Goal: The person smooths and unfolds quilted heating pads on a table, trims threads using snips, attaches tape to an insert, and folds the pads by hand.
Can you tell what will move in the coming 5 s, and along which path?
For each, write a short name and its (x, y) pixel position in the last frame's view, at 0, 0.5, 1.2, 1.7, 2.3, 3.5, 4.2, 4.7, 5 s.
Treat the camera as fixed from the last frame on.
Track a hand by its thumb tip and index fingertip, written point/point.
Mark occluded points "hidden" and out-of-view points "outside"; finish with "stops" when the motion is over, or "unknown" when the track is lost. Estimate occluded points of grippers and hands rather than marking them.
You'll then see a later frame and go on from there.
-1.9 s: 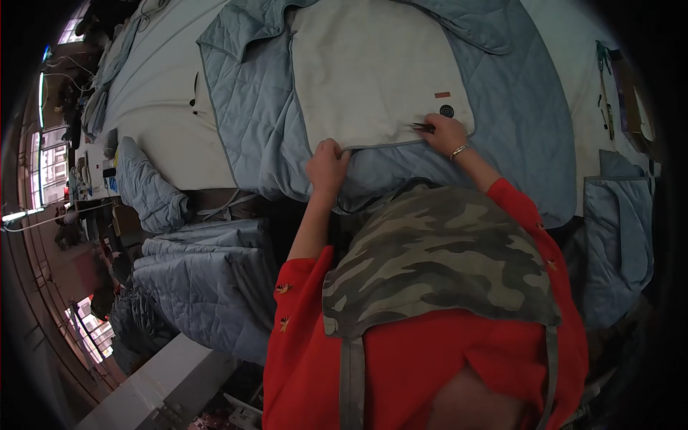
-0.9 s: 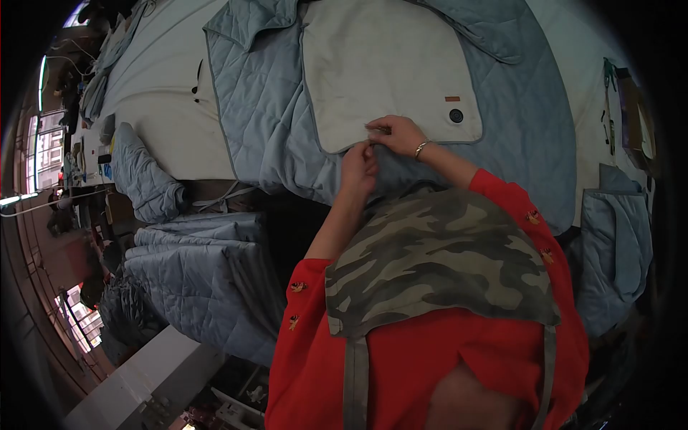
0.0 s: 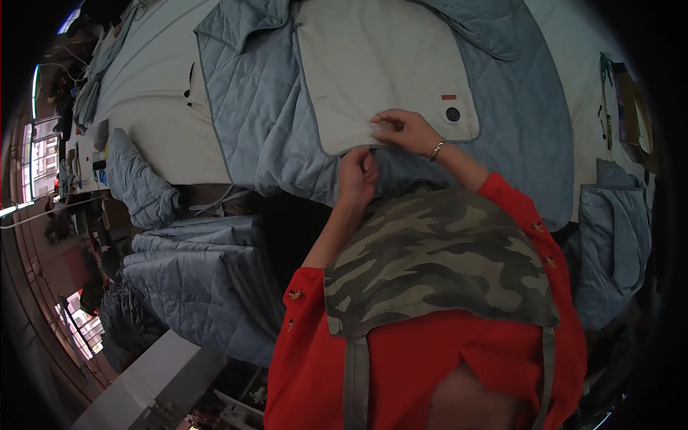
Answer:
blue quilted heating pad with cream panel: (384, 91) (384, 89) (385, 88) (384, 89) (385, 92) (380, 64) (380, 64) (379, 32) (387, 54)
small black thread snips: (391, 124) (392, 122) (385, 132) (385, 137) (383, 137) (412, 99) (527, 92) (574, 98) (574, 98)
left hand: (364, 147)/(362, 164) (361, 146)/(360, 163) (360, 145)/(361, 163) (338, 148)/(338, 150) (328, 153)/(332, 156) (382, 117)/(368, 89) (387, 117)/(374, 89) (310, 42)/(281, 24) (268, 17)/(262, 24)
right hand: (379, 124)/(389, 130) (381, 131)/(395, 136) (379, 137)/(390, 132) (381, 142)/(393, 137) (379, 141)/(390, 137) (403, 106)/(408, 116) (561, 89)/(573, 92) (513, 29)/(504, 28) (571, 41)/(557, 35)

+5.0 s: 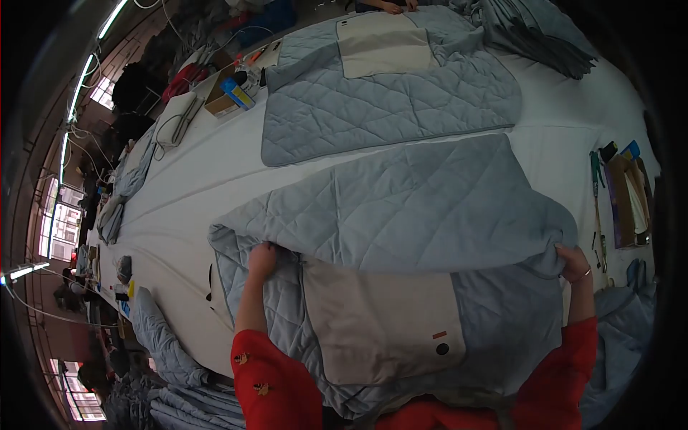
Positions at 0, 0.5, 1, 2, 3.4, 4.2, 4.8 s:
blue quilted heating pad with cream panel: (387, 269) (365, 214) (377, 242) (379, 286) (370, 413) (383, 302) (383, 290)
left hand: (274, 245)/(270, 249) (219, 167)/(209, 148) (307, 406)/(298, 404) (344, 396)/(363, 388) (214, 423)/(219, 425) (195, 215)/(199, 211) (267, 314)/(256, 306)
right hand: (563, 243)/(550, 228) (484, 88)/(480, 83) (550, 326)/(559, 317) (526, 428)/(517, 429) outside/(576, 416) (479, 306)/(481, 316) (482, 301)/(478, 311)

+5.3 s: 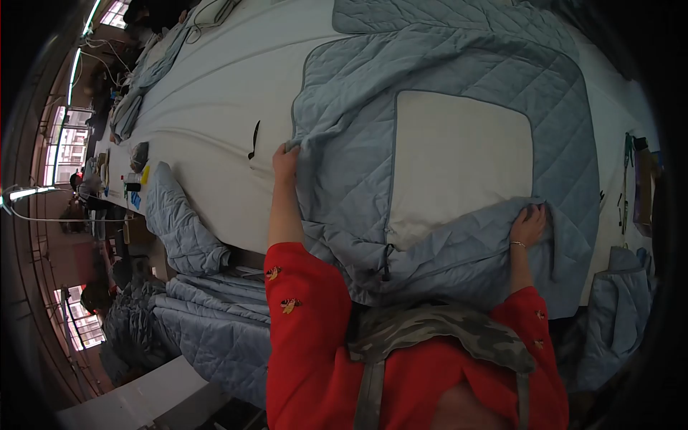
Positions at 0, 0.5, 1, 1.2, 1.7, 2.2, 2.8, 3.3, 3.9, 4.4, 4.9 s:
blue quilted heating pad with cream panel: (451, 172) (456, 162) (448, 149) (447, 153) (443, 164) (442, 174) (454, 206) (463, 214) (464, 182) (458, 190) (444, 192)
left hand: (298, 145)/(296, 146) (301, 95)/(291, 91) (287, 44)/(277, 46) (351, 74)/(338, 59) (305, 224)/(288, 211) (324, 265)/(302, 260) (286, 263)/(298, 249) (190, 240)/(215, 226) (337, 64)/(299, 58) (322, 194)/(302, 182) (258, 258)/(253, 259)
right hand: (526, 209)/(535, 204) (528, 208)/(537, 202) (527, 211)/(535, 203) (526, 208)/(535, 200) (527, 207)/(535, 200) (527, 213)/(531, 204) (548, 255)/(540, 249) (602, 223)/(597, 216) (624, 154)/(632, 151) (579, 239)/(587, 231) (549, 346)/(545, 347)

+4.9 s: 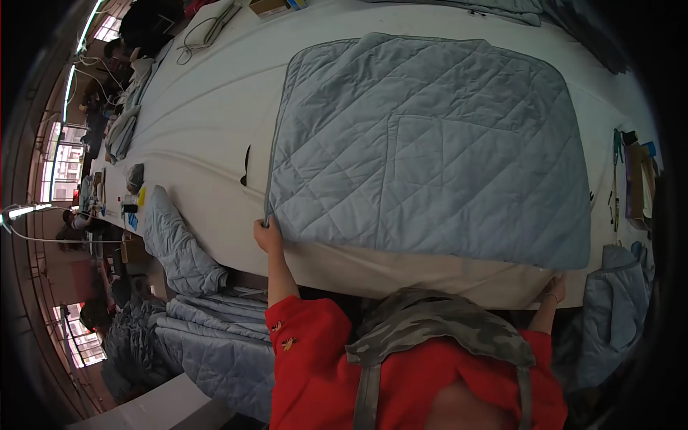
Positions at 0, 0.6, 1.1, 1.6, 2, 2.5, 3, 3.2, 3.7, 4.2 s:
blue quilted heating pad with cream panel: (430, 150) (435, 171) (434, 157) (420, 146) stops
left hand: (270, 217)/(265, 221) (276, 271)/(272, 274) (301, 144)/(295, 135) (362, 74)/(356, 62) (361, 71)/(352, 60) (361, 71)/(353, 62) (362, 72)/(353, 62) (362, 71)/(353, 61) (362, 71)/(352, 58) (361, 68)/(352, 55)
right hand: (563, 269)/(559, 276) (580, 266)/(579, 277) (564, 186)/(576, 179) (450, 65)/(452, 52) (443, 68)/(446, 57) stops

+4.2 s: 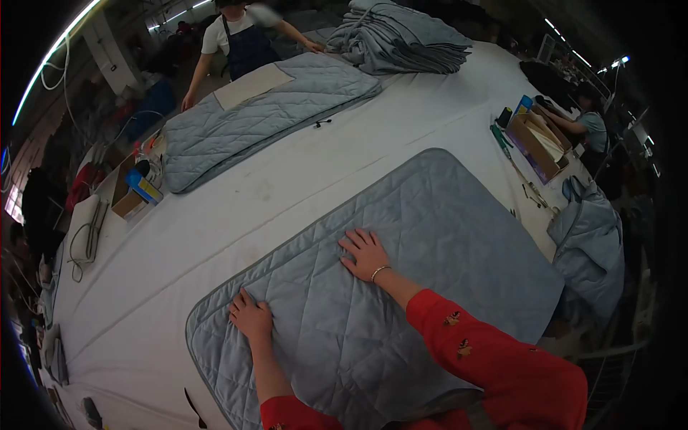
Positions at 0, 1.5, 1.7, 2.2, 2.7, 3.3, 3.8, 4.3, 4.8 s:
blue quilted heating pad with cream panel: (387, 306) (387, 306) (349, 343) (368, 316) (396, 328) (477, 365) (450, 322) (450, 307) (453, 300)
left hand: (257, 304)/(240, 290) (248, 303)/(243, 297) (246, 300)/(242, 295) (245, 298)/(244, 297) (421, 416)/(421, 417) outside/(525, 415) (478, 366)/(468, 363) (475, 369)/(469, 365) (470, 363)/(462, 359)
right hand: (345, 258)/(344, 240) (342, 258)/(340, 242) (342, 258)/(340, 241) (346, 259)/(344, 239) (418, 420)/(392, 399) outside (519, 318)/(508, 313) (494, 211)/(488, 211) (499, 202)/(493, 206)

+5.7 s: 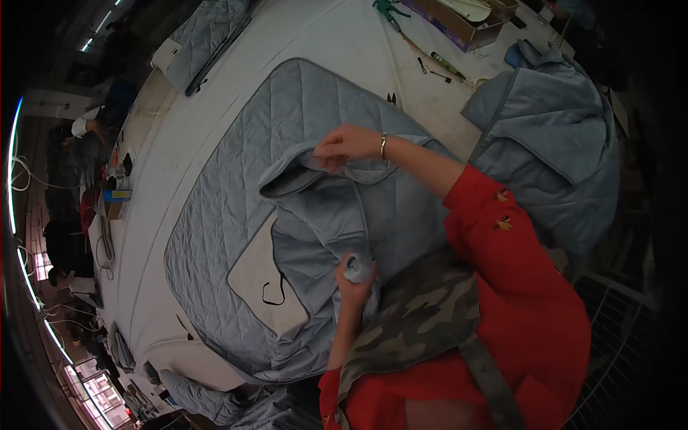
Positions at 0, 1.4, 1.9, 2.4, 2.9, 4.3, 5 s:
blue quilted heating pad with cream panel: (312, 220) (290, 234) (279, 282) (289, 280) (263, 279) (283, 285) (285, 281)
white tape roll with yellow core: (483, 84) (344, 95) (313, 240) (323, 268) (325, 257) (324, 274) (312, 283)
left hand: (375, 267)/(365, 267) (342, 259)/(337, 249) (352, 297)/(338, 287) (362, 295)/(339, 285) (349, 296)/(327, 280) (339, 309)/(326, 304) (354, 305)/(349, 295)
right hand: (321, 154)/(317, 158) (363, 87)/(363, 88) (332, 212)/(322, 219) (319, 254)/(317, 258) (321, 269)/(323, 260) (312, 260)/(313, 266) (309, 251)/(298, 268)

